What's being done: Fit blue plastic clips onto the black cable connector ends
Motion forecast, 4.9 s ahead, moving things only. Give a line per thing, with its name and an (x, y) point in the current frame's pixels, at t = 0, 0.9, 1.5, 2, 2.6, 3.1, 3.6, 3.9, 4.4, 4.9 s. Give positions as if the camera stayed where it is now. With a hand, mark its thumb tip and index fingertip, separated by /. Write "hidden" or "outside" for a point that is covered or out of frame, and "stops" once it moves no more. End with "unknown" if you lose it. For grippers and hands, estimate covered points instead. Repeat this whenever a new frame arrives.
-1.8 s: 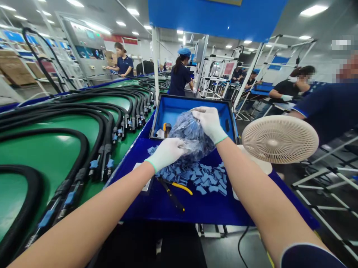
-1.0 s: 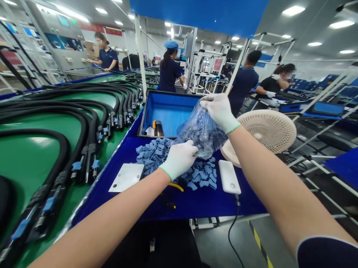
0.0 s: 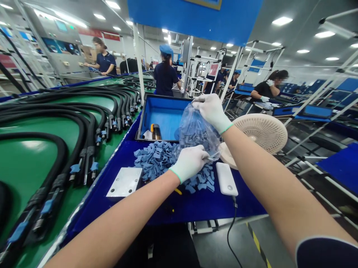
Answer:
clear plastic bag: (198, 131) (174, 135) (161, 139) (162, 147) (164, 152) (162, 154) (166, 139) (162, 142) (167, 136) (155, 135)
left hand: (208, 159)/(208, 159) (166, 153)/(166, 153) (145, 152)/(145, 152) (143, 152)/(141, 156) (140, 155)/(140, 157) (139, 156)/(140, 159) (149, 160)/(148, 165) (147, 159)/(147, 162) (147, 159)/(147, 161) (133, 155)/(133, 157)
right hand: (195, 104)/(192, 106) (164, 101)/(161, 103) (150, 102)/(147, 104) (159, 128)/(164, 120) (184, 143)/(180, 137) (184, 149)/(189, 153) (184, 121)/(187, 125) (176, 122)/(180, 125) (180, 113)/(183, 117) (169, 108)/(172, 112)

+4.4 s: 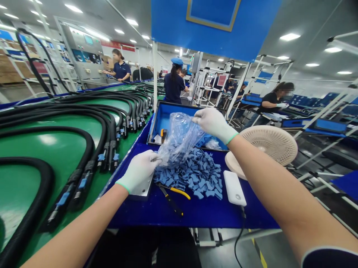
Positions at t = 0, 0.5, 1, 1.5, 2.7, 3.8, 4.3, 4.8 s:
clear plastic bag: (180, 140) (169, 138) (171, 134) (186, 136) (172, 138) (160, 135) (193, 136) (212, 137)
left hand: (161, 160)/(160, 162) (149, 155)/(148, 157) (151, 155)/(150, 156) (170, 156)/(171, 156) (151, 149)/(150, 150) (168, 141)/(170, 130) unknown
right hand: (194, 120)/(196, 123) (184, 115)/(186, 119) (187, 110)/(188, 113) (213, 119)/(213, 122) (196, 122)/(197, 125) (168, 144)/(160, 125) unknown

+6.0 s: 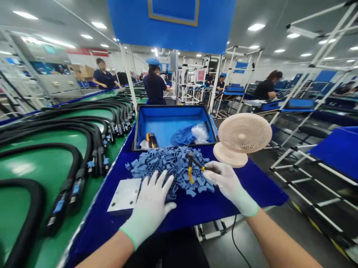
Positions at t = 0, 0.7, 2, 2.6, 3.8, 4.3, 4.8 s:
yellow and black pliers: (194, 167) (189, 204) hidden (158, 230) (179, 210) (133, 224) (107, 234)
left hand: (170, 200)/(174, 176) (179, 187)/(182, 176) unknown
right hand: (205, 174)/(206, 176) (195, 212)/(199, 212) unknown

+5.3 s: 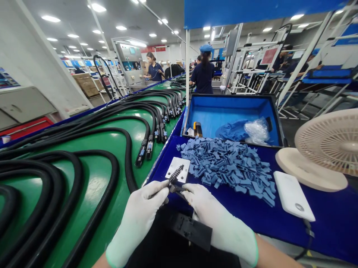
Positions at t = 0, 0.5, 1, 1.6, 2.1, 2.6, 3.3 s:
yellow and black pliers: (179, 191) (179, 191) (186, 197) (187, 194) (232, 198) stops
black hose with connector end: (176, 221) (176, 223) (176, 220) (179, 219) (187, 208) (200, 201) (196, 206)
left hand: (168, 188)/(172, 182) (169, 188)/(174, 187) (177, 180)/(181, 173) (179, 179)/(181, 169) (183, 183)/(184, 171) (191, 198)/(202, 196) (191, 212)/(201, 177)
right hand: (189, 207)/(179, 194) (194, 206)/(181, 197) (192, 204)/(187, 195) (191, 200)/(190, 199) (201, 223)/(198, 196) (199, 214)/(197, 182) (201, 224)/(199, 200)

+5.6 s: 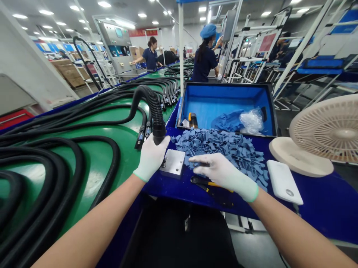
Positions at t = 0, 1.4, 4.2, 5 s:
yellow and black pliers: (211, 188) (211, 188) (202, 186) (211, 190)
black hose with connector end: (158, 130) (120, 160) (137, 158) (137, 158)
left hand: (169, 137)/(166, 136) (129, 152)/(128, 152) (153, 215)/(157, 215) (144, 186)/(149, 178)
right hand: (196, 171)/(189, 163) (162, 160)/(167, 162) (212, 204)/(207, 194) (222, 195)/(215, 194)

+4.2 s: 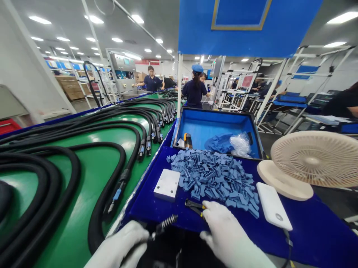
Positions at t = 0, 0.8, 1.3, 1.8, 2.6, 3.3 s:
yellow and black pliers: (197, 208) (206, 213) (190, 210) (168, 207) (175, 207) (219, 207)
black hose with connector end: (151, 238) (148, 238) (161, 235) (165, 239) (176, 226) (187, 215)
left hand: (147, 241)/(152, 241) (142, 206)/(145, 198) (151, 201)/(152, 196) (155, 204)/(159, 200) (169, 191)/(168, 184) unknown
right hand: (207, 228)/(202, 218) (217, 219)/(210, 218) unknown

